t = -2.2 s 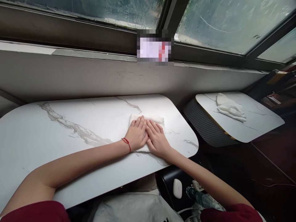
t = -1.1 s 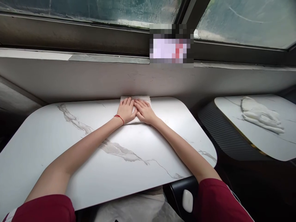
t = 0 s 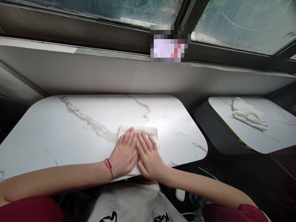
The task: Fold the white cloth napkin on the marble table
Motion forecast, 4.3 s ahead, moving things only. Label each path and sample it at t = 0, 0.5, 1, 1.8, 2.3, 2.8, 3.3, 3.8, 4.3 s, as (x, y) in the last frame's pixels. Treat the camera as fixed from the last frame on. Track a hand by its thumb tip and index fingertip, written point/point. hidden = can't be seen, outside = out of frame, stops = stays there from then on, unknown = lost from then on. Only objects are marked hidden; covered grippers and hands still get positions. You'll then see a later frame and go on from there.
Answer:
folded white cloth napkin: (137, 149) (124, 126) (112, 109) (101, 118) (77, 166) (67, 142) (62, 114) (50, 117) (40, 162)
left hand: (138, 151)/(138, 133) (126, 126)/(123, 114) (112, 109)/(111, 99) (99, 119)/(97, 109) (70, 171)/(71, 150) (64, 142)/(66, 128) (56, 114)/(57, 106) (42, 118)/(45, 110) (29, 171)/(25, 151)
right hand: (137, 158)/(133, 137) (125, 131)/(121, 119) (113, 112)/(109, 103) (100, 123)/(97, 112) (77, 181)/(68, 162) (68, 151)/(61, 136) (56, 120)/(55, 110) (46, 123)/(43, 112) (31, 179)/(26, 157)

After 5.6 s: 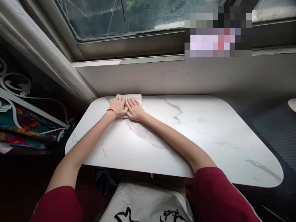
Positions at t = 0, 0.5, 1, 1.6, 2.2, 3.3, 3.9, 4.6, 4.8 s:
folded white cloth napkin: (128, 106) (121, 145) (119, 146) (124, 133) (148, 106) (166, 146) (177, 109) (175, 103) (175, 103)
left hand: (126, 107)/(125, 103) (117, 150)/(118, 138) (116, 148)/(115, 135) (121, 134)/(120, 123) (146, 106)/(146, 98) (169, 152)/(169, 137) (177, 109)/(174, 99) (175, 102)/(174, 95) (175, 103)/(174, 95)
right hand: (126, 111)/(125, 102) (116, 159)/(116, 140) (116, 158)/(113, 141) (120, 144)/(119, 127) (145, 111)/(145, 102) (171, 158)/(162, 140) (180, 110)/(176, 101) (177, 103)/(176, 95) (177, 103)/(177, 95)

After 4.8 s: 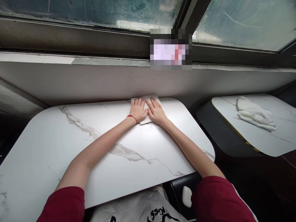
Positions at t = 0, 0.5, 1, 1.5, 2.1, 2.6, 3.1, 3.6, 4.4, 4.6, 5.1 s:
folded white cloth napkin: (146, 109) (147, 111) (161, 133) (183, 158) (172, 131) (163, 115) (162, 109) (170, 110) (179, 122) (189, 132) (193, 140)
left hand: (146, 109)/(145, 101) (148, 111)/(145, 102) (163, 133)/(159, 120) (179, 159)/(181, 144) (164, 130)/(167, 120) (157, 121)/(158, 110) (159, 114)/(160, 104) (168, 116)/(167, 105) (177, 128)/(176, 116) (183, 138)/(184, 124) (186, 146)/(186, 132)
right hand: (148, 109)/(146, 101) (150, 111)/(147, 103) (167, 136)/(161, 124) (183, 161)/(184, 144) (165, 130)/(168, 119) (159, 116)/(159, 106) (161, 109)/(162, 100) (169, 110)/(169, 102) (180, 121)/(178, 113) (188, 132)/(187, 122) (192, 140)/(191, 128)

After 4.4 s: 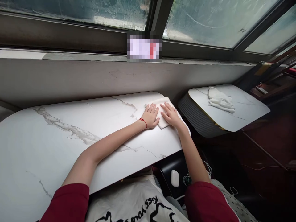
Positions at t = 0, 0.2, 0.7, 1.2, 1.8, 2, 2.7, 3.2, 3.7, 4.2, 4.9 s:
folded white cloth napkin: (160, 113) (169, 121) (173, 127) (156, 113) (137, 102) (137, 103) (139, 106) (138, 107) (144, 141) (132, 133) (112, 112)
left hand: (159, 118)/(158, 108) (165, 127)/(164, 115) (167, 133)/(167, 121) (155, 114)/(152, 109) (135, 98)/(132, 95) (135, 98)/(133, 95) (138, 103)/(136, 96) (138, 104)/(136, 94) (145, 143)/(141, 125) (134, 134)/(129, 118) (111, 113)/(109, 103)
right hand: (161, 112)/(160, 105) (168, 120)/(167, 113) (172, 127)/(171, 117) (158, 114)/(155, 107) (137, 102)/(136, 97) (138, 102)/(135, 96) (140, 103)/(138, 99) (140, 103)/(138, 95) (146, 135)/(142, 123) (134, 127)/(130, 116) (113, 108)/(111, 99)

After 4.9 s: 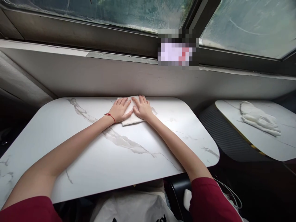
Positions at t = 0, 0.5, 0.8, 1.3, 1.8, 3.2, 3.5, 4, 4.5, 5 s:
folded white cloth napkin: (132, 111) (131, 110) (131, 110) (136, 116) (133, 152) (109, 112) (109, 112) (109, 111) (105, 124) (77, 162)
left hand: (132, 111)/(131, 101) (131, 110)/(129, 100) (131, 110)/(129, 100) (134, 117)/(131, 109) (133, 152)/(131, 134) (109, 110)/(108, 101) (110, 110)/(108, 100) (109, 107)/(107, 100) (104, 121)/(101, 112) (71, 161)/(70, 143)
right hand: (134, 106)/(133, 98) (133, 105)/(132, 97) (133, 105)/(132, 97) (135, 112)/(133, 104) (134, 145)/(132, 130) (111, 106)/(110, 98) (111, 105)/(110, 98) (112, 106)/(110, 98) (107, 118)/(104, 108) (75, 156)/(72, 140)

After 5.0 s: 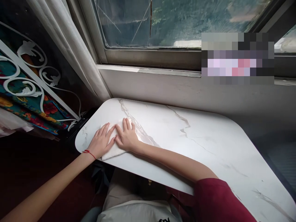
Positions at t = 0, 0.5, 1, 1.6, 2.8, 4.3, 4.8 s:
folded white cloth napkin: (116, 140) (118, 113) (114, 109) (105, 120) (130, 111) (148, 142) (159, 122)
left hand: (113, 137)/(115, 127) (117, 112)/(117, 106) (114, 107)/(113, 102) (105, 117)/(105, 111) (131, 111)/(129, 104) (151, 133)/(152, 128) (160, 117)/(159, 110)
right hand: (116, 136)/(116, 125) (120, 110)/(119, 105) (116, 106)/(115, 101) (108, 115)/(108, 109) (132, 108)/(131, 103) (150, 138)/(150, 125) (161, 119)/(159, 110)

